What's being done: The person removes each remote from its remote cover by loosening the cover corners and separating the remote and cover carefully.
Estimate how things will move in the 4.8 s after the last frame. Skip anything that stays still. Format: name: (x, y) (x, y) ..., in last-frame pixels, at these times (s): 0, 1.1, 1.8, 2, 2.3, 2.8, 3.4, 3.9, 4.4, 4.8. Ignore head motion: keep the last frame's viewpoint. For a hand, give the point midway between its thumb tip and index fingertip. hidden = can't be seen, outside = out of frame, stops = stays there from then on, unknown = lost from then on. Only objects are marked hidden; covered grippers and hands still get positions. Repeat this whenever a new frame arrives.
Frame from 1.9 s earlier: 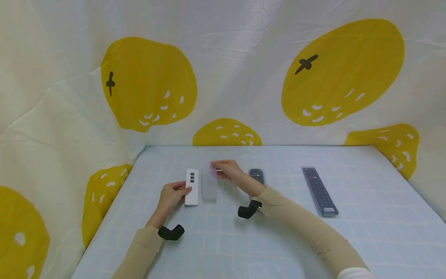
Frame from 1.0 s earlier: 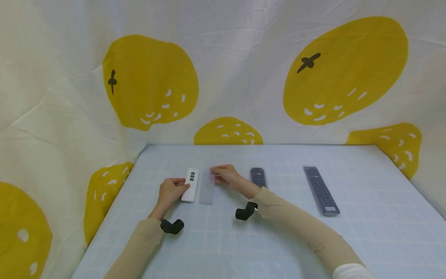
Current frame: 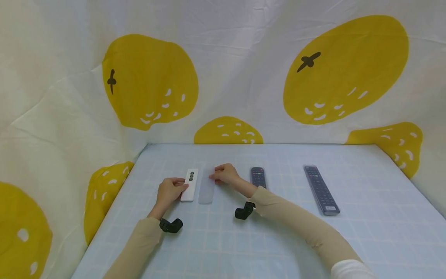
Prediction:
shorter black remote: (259, 179) (259, 179) (259, 179) (259, 179) (259, 179) (259, 179) (259, 179) (267, 185) stops
rounded translucent remote cover: (259, 179) (259, 179) (259, 179) (259, 179) (259, 179) (259, 179) (259, 179) (267, 185) stops
left hand: (183, 185) (197, 174) (232, 176) (238, 175) (243, 177) (246, 175) (249, 179) (252, 180) stops
right hand: (211, 175) (225, 165) (253, 166) (262, 166) (270, 173) (270, 175) (268, 178) (267, 180) stops

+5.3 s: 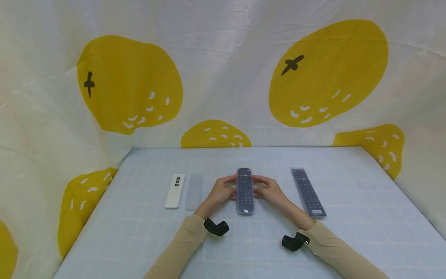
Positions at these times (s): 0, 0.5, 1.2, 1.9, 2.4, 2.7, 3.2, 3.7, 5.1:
shorter black remote: (245, 191) (245, 189) (243, 185) (243, 182) (245, 180) (245, 176) (246, 174) (245, 177) (245, 187)
rounded translucent remote cover: (245, 191) (245, 189) (243, 185) (243, 182) (245, 180) (245, 176) (246, 176) (245, 178) (245, 187)
left hand: (237, 185) (237, 184) (236, 184) (236, 182) (239, 181) (239, 178) (240, 175) (240, 176) (239, 185)
right hand: (253, 185) (252, 185) (250, 182) (250, 181) (250, 180) (251, 179) (250, 175) (250, 175) (251, 184)

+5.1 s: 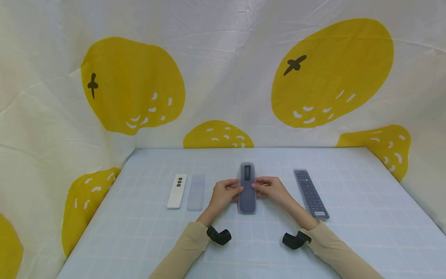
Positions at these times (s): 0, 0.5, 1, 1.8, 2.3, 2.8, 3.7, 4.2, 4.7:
left hand: (241, 185) (241, 189) (239, 193) (235, 175) (238, 172) (239, 175) (240, 175) (240, 172) (240, 169)
right hand: (253, 185) (253, 187) (252, 189) (252, 178) (249, 172) (248, 174) (248, 175) (248, 173) (249, 169)

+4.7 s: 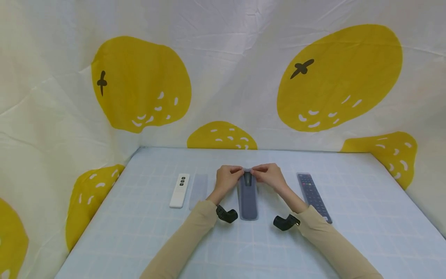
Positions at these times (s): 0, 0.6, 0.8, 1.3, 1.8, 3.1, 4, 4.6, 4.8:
shorter black remote: (248, 195) (248, 190) (249, 189) (249, 185) (249, 182) stops
rounded translucent remote cover: (248, 195) (248, 190) (249, 189) (249, 185) (249, 182) (248, 180) (249, 181) stops
left hand: (243, 170) (243, 165) (243, 163) (243, 159) (243, 156) (242, 155) (243, 157) stops
right hand: (252, 171) (253, 166) (254, 165) (256, 159) (256, 157) (256, 154) (257, 157) stops

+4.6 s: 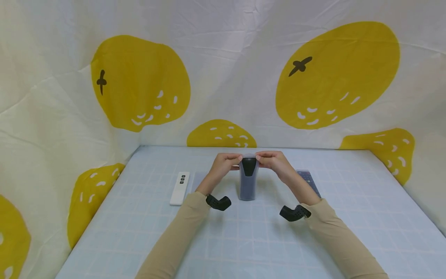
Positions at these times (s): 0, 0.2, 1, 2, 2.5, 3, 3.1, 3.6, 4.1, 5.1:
left hand: (242, 157) (242, 157) (243, 159) (244, 162) (241, 171) (241, 174) (241, 172) (241, 170) (238, 173) (238, 177)
right hand: (256, 157) (255, 158) (256, 160) (257, 163) (256, 168) (257, 174) (256, 173) (257, 172) (255, 173) (255, 178)

